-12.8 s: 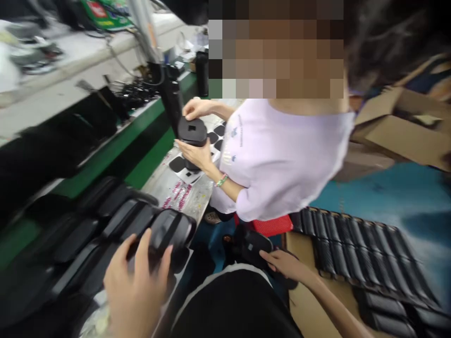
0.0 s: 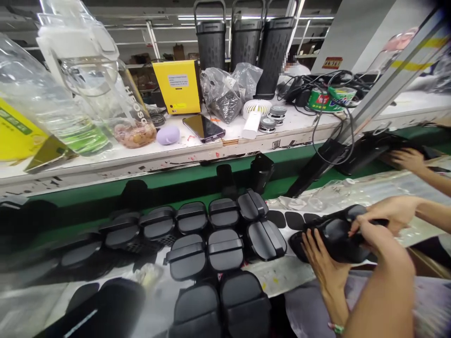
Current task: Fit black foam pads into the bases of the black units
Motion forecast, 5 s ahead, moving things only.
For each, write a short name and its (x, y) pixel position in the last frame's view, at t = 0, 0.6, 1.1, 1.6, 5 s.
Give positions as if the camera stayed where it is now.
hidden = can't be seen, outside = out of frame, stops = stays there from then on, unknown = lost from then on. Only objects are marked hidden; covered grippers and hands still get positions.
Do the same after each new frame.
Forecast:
pair of black perforated units with handles: hidden hidden outside (318, 203) hidden

